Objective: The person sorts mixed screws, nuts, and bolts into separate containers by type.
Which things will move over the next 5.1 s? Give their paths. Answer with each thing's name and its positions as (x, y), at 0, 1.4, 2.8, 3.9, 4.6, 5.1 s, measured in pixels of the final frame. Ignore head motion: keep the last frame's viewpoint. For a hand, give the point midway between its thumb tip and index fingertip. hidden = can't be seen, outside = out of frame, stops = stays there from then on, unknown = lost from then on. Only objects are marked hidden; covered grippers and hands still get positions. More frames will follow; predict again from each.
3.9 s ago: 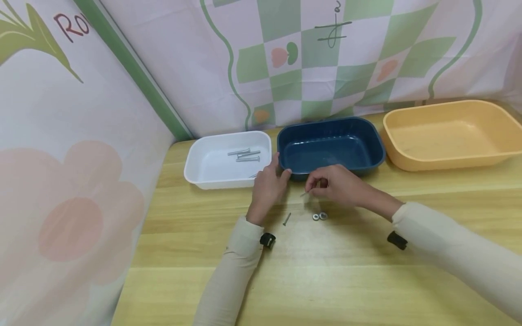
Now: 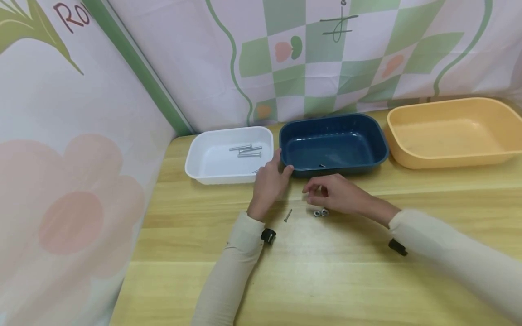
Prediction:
small gray screw: (288, 216) (288, 216) (289, 218) (308, 204) (316, 176) (322, 159)
right hand: (316, 198) (301, 210) (300, 217) (321, 204) (330, 177) (336, 160)

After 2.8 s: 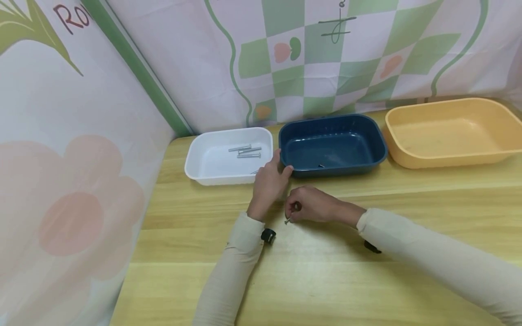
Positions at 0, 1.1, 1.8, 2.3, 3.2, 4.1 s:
small gray screw: (289, 218) (307, 204) (315, 177) (321, 159) hidden hidden
left hand: (296, 157) (297, 158) (296, 158) (297, 157) (296, 157) (307, 170)
right hand: (300, 217) (320, 204) (329, 177) (335, 160) (340, 157) (374, 139)

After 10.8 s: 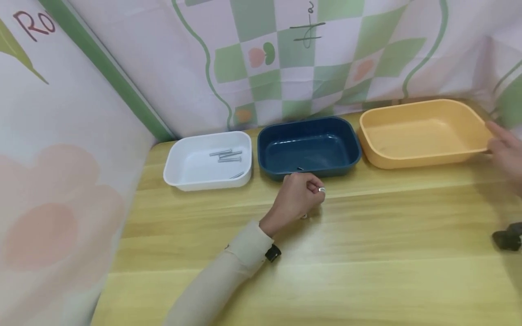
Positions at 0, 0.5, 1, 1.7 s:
smaller silver nut: (321, 189) (354, 170) (370, 157) (390, 149)
left hand: (333, 192) (366, 173) (385, 160) (404, 152)

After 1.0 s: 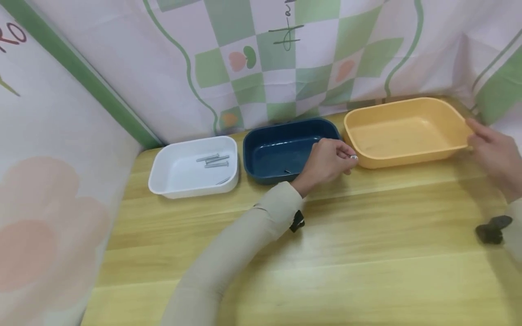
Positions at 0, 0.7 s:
smaller silver nut: (353, 158) (373, 149)
left hand: (368, 160) (387, 151)

